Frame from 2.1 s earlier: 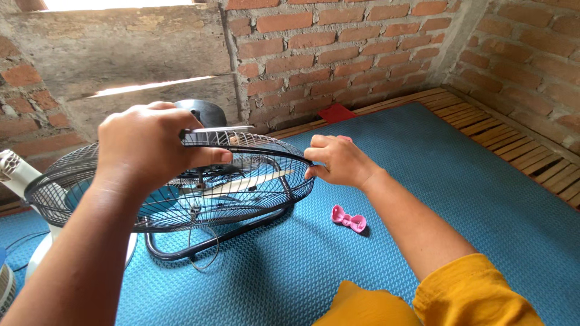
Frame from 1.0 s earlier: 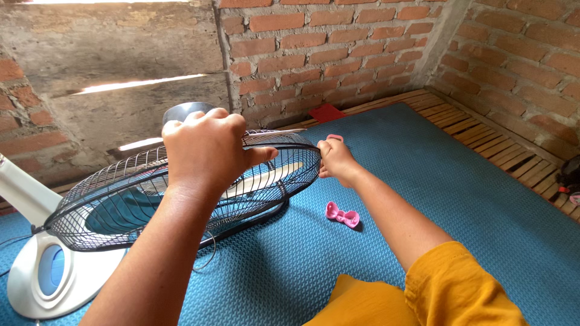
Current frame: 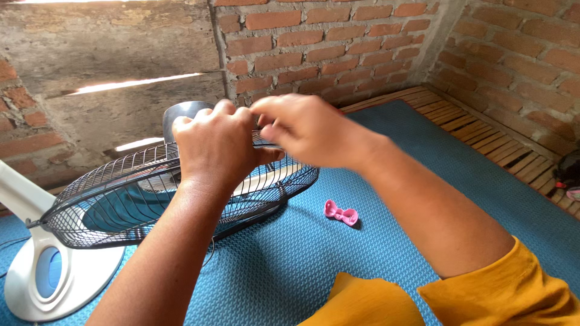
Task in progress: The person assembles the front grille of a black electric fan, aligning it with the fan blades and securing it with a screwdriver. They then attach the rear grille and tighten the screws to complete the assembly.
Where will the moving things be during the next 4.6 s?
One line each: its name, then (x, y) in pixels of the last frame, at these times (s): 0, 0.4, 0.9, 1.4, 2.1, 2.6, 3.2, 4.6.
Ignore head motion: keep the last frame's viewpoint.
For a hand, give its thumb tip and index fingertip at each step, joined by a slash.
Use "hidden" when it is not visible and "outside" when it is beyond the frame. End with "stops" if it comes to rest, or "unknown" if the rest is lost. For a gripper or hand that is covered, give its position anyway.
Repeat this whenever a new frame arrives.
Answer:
black wire front fan grille: (181, 210) (183, 208) (184, 208) (183, 206) (186, 205) (192, 203) (197, 201) (194, 198)
black electric fan with blue blades: (190, 170) (190, 170) (190, 171) (189, 169) (192, 168) (195, 166) (203, 165) (202, 164)
yellow and black screwdriver: (257, 122) (297, 88) (348, 115) (336, 119) (329, 126) (348, 132) (362, 131) (363, 140)
left hand: (282, 159)/(243, 127) (282, 164)/(243, 78) (283, 162)/(248, 93) (284, 162)/(250, 104) (289, 160)/(252, 110) (292, 155)/(257, 135) (289, 157)/(252, 137) (286, 157)/(249, 137)
right hand: (269, 128)/(259, 107) (299, 97)/(296, 87) (344, 119)/(346, 104) (326, 107)/(329, 118) (313, 121)/(322, 134) (337, 115)/(342, 140) (358, 110)/(354, 139) (366, 120)/(359, 146)

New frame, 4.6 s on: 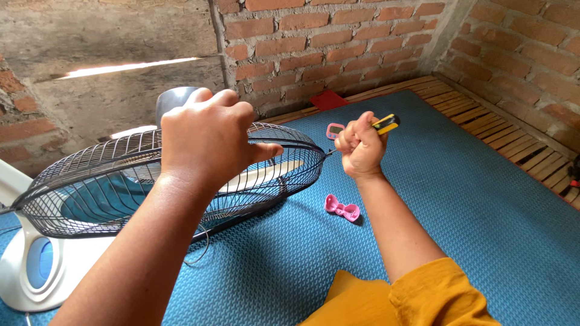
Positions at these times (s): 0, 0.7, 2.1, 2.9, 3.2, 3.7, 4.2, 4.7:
black wire front fan grille: (177, 199) (170, 198) (167, 199) (158, 202) (158, 196) (160, 209) (166, 202) (157, 200)
black electric fan with blue blades: (186, 161) (184, 163) (190, 166) (180, 165) (175, 162) (174, 167) (181, 166) (182, 168)
yellow and black screwdriver: (367, 134) (354, 122) (332, 157) (288, 141) (277, 128) (290, 135) (300, 128) (292, 138)
left hand: (280, 154)/(239, 131) (271, 156)/(225, 129) (249, 145)/(207, 144) (259, 156)/(229, 144) (262, 180)/(211, 124) (258, 197)/(239, 136) (243, 197)/(245, 142) (231, 204)/(231, 158)
right hand: (371, 113)/(363, 141) (337, 111)/(341, 128) (311, 153)/(314, 149) (273, 141)/(269, 129) (267, 132)/(265, 119) (281, 137)/(267, 123) (278, 135)/(271, 124) (268, 141)/(264, 130)

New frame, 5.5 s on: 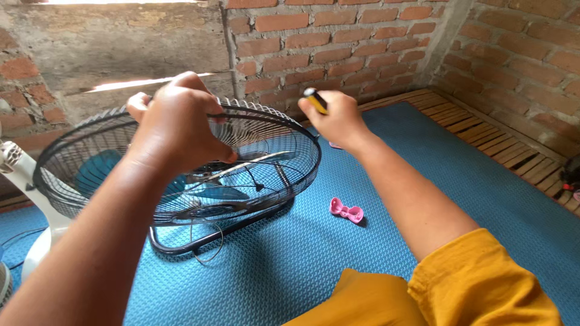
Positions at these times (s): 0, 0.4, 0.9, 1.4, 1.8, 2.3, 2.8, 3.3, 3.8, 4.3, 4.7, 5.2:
black wire front fan grille: (181, 172) (180, 179) (187, 182) (185, 181) (181, 178) (183, 172) (186, 166) (178, 160) (180, 162) (181, 165) stops
black electric fan with blue blades: (204, 165) (195, 156) (194, 160) (193, 157) (186, 158) (194, 153) (198, 150) (201, 150) (201, 151) (208, 150) (206, 153) (205, 155)
yellow and black screwdriver: (322, 109) (333, 139) (349, 127) (351, 94) (336, 108) (357, 121) (364, 126) (377, 162) (334, 115) (333, 126) (357, 104) (339, 96)
left hand: (238, 162)/(225, 119) (257, 169)/(242, 129) (272, 155)/(261, 131) (269, 161)/(259, 136) (268, 162)/(257, 142) (276, 162)/(268, 139) (275, 158)/(266, 131) (216, 134)/(197, 94) (238, 137)/(215, 95) (242, 142)/(221, 103) (246, 147)/(225, 107) (251, 151)/(228, 110)
right hand: (298, 105)/(310, 112) (317, 135)/(318, 145) (334, 112)/(335, 124) (346, 66)/(343, 102) (326, 90)/(327, 120) (360, 102)/(348, 126) (379, 105)/(358, 126) (396, 142)/(375, 160) (312, 107)/(321, 120) (317, 123)/(315, 131) (389, 66)/(356, 97) (368, 58)/(337, 100)

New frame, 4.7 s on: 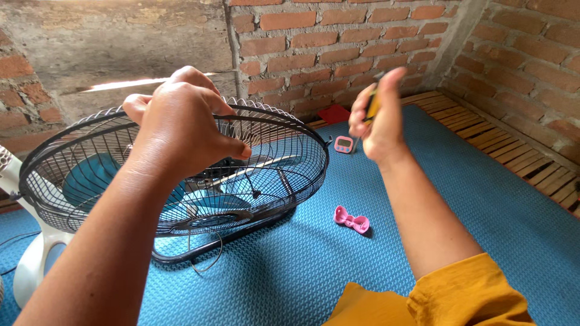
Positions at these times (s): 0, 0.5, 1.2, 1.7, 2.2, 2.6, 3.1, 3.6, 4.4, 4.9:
black electric fan with blue blades: (207, 165) (206, 167) (196, 165) (197, 164) (199, 164) (197, 166) (198, 167) (203, 174) (201, 172) (194, 173)
yellow and black screwdriver: (370, 113) (350, 105) (366, 132) (374, 138) (379, 141) (379, 147) (380, 149) (369, 148) (347, 127) (354, 137)
left hand: (249, 159)/(228, 115) (254, 163)/(231, 119) (275, 169)/(263, 124) (281, 171)/(274, 128) (280, 171)/(273, 132) (279, 175)/(275, 133) (280, 177)/(277, 139) (239, 164)/(220, 123) (253, 169)/(233, 131) (257, 175)/(242, 136)
right hand: (405, 74)/(368, 105) (384, 65)/(348, 109) (411, 104)/(369, 132) (419, 114)/(375, 137) (425, 122)/(379, 140) (428, 134)/(384, 142) (426, 137)/(383, 146) (412, 131)/(373, 146) (371, 89)/(342, 125) (375, 94)/(373, 118)

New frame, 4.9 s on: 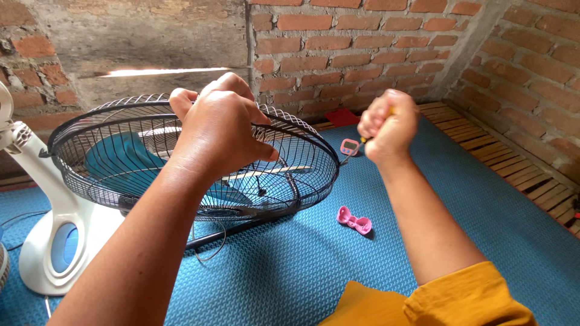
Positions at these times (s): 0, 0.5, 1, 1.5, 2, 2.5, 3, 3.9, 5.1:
black wire front fan grille: (198, 168) (203, 166) (205, 166) (209, 177) (206, 213) (178, 237) (173, 255) (203, 171) (217, 197)
black electric fan with blue blades: (217, 156) (222, 154) (226, 157) (233, 147) (224, 150) (210, 151) (197, 144) (214, 148) (220, 155)
yellow and black screwdriver: (370, 134) (389, 151) (391, 139) (326, 117) (324, 105) (307, 93) (288, 71) (331, 86) (327, 110)
left hand: (277, 162)/(265, 124) (289, 162)/(284, 123) (278, 155)/(265, 119) (271, 161)/(255, 131) (288, 193)/(254, 178) (211, 206)/(157, 212) (131, 228)/(70, 225) (210, 161)/(163, 94) (250, 187)/(192, 149)
right hand: (394, 94)/(389, 116) (423, 125)/(418, 140) (433, 104)/(425, 123) (302, 124)/(301, 115) (304, 109)/(307, 103) (288, 90)/(293, 89) (269, 71)/(279, 76) (310, 87)/(312, 87) (305, 116)/(307, 107)

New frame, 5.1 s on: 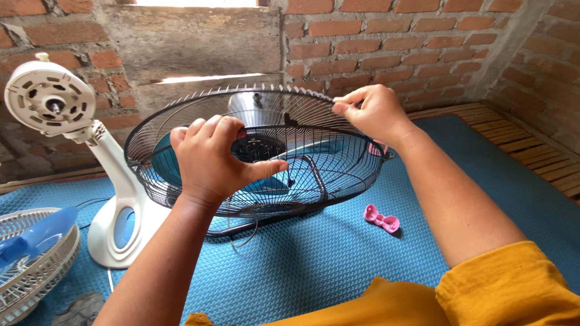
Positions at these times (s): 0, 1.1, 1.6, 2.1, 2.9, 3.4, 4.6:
black wire front fan grille: (258, 177) (88, 224) outside outside outside outside outside
black electric fan with blue blades: (258, 145) (242, 159) (238, 163) (229, 167) (231, 172) (238, 170) (244, 159)
yellow and black screwdriver: (355, 104) (283, 110) hidden hidden (179, 140) (181, 138) (287, 168)
left hand: (285, 169)/(239, 136) (141, 193)/(45, 143) outside outside (37, 272)/(5, 279) (40, 283)/(20, 281) (166, 146)/(154, 146)
right hand: (335, 110)/(337, 101) (253, 109)/(266, 97) (217, 111)/(215, 106) (183, 113)/(185, 100) (144, 160)/(142, 162) (153, 165)/(148, 166) (275, 176)/(285, 151)

